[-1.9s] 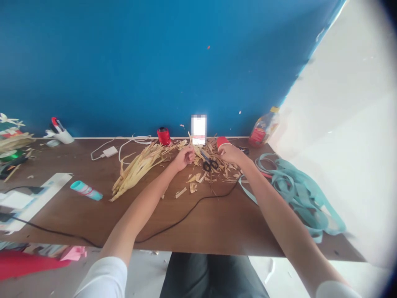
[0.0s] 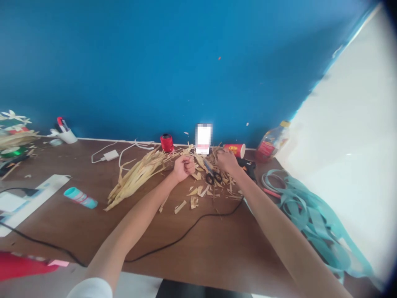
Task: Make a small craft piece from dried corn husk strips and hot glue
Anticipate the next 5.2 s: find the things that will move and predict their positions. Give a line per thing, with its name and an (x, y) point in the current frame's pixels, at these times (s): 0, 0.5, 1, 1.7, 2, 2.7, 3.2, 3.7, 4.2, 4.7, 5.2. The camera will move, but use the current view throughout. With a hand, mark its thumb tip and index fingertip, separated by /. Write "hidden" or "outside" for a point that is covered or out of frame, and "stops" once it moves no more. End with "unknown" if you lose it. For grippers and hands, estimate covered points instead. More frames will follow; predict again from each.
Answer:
small corn husk piece: hidden hidden hidden hidden hidden (214, 151) (215, 160) (209, 164) (206, 166) (203, 168) (203, 169)
left hand: (189, 158)/(185, 163) (190, 158)/(185, 162) (190, 159)/(186, 163) (192, 159)/(189, 163) (193, 159)/(189, 163) (196, 161)/(191, 164) (199, 158)/(196, 160) (198, 161)/(197, 159) (199, 161)/(199, 154) stops
right hand: (218, 159)/(216, 156) (220, 157)/(217, 158) (219, 155)/(217, 157) (218, 158)/(214, 157) (219, 152)/(215, 150) (214, 145)/(214, 144) (209, 151)/(210, 154) (206, 156)/(206, 158) (203, 157)/(203, 159) (200, 157)/(200, 161) (201, 160)/(199, 162)

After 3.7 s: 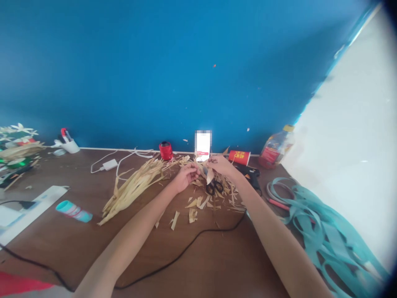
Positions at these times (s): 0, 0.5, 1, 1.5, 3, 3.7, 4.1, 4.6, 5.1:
small corn husk piece: (210, 172) (206, 175) (202, 177) (203, 178) (203, 169) (199, 160) (199, 167) (206, 160) (215, 158)
right hand: (206, 164)/(206, 166) (203, 165)/(203, 168) (199, 166)/(200, 170) (200, 169)/(199, 171) (208, 162)/(207, 160) (203, 163)/(205, 167) (200, 171)/(203, 173) (209, 161)/(210, 161) (218, 159)/(219, 158)

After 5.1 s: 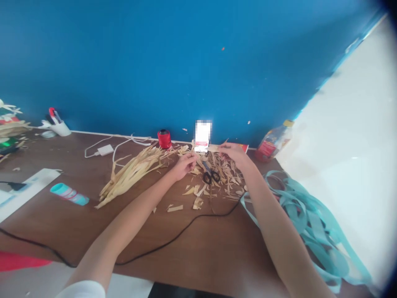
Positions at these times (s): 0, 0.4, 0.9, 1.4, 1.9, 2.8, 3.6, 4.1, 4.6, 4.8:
small corn husk piece: (214, 149) (215, 153) (206, 158) (200, 155) (202, 156) (199, 155) (197, 154) stops
left hand: (198, 158)/(196, 158) (190, 152)/(191, 155) (195, 158)/(190, 159) (197, 156)/(194, 158) (197, 155)/(193, 159) (199, 159)/(196, 160) stops
right hand: (217, 150)/(218, 149) (218, 152)/(219, 152) (211, 157)/(212, 157) (204, 159)/(207, 158) (213, 156)/(212, 154) (197, 161)/(197, 159) (200, 163)/(201, 164) (201, 162)/(204, 163) (200, 161)/(200, 160) (199, 161)/(198, 156)

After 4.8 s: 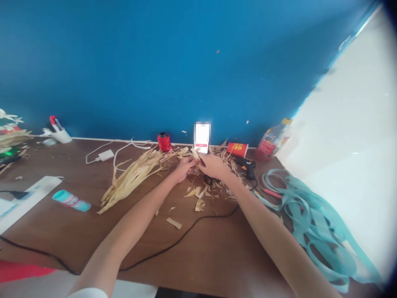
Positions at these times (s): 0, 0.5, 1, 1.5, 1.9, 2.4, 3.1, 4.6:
right hand: (200, 162)/(199, 157) (208, 159)/(210, 159) (224, 155)/(225, 153) (200, 157)/(200, 161) (202, 161)/(204, 165) (200, 161)/(201, 164) (199, 158)/(198, 161) (200, 157)/(201, 157)

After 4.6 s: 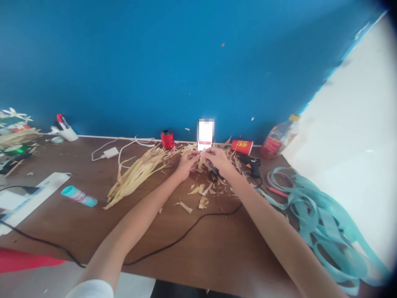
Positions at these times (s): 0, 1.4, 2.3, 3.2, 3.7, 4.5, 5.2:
right hand: (203, 155)/(204, 155) (204, 160)/(203, 162) (203, 160)/(202, 161) (213, 154)/(214, 155) (211, 156)/(207, 157) (202, 160)/(204, 162) (203, 162)/(203, 163)

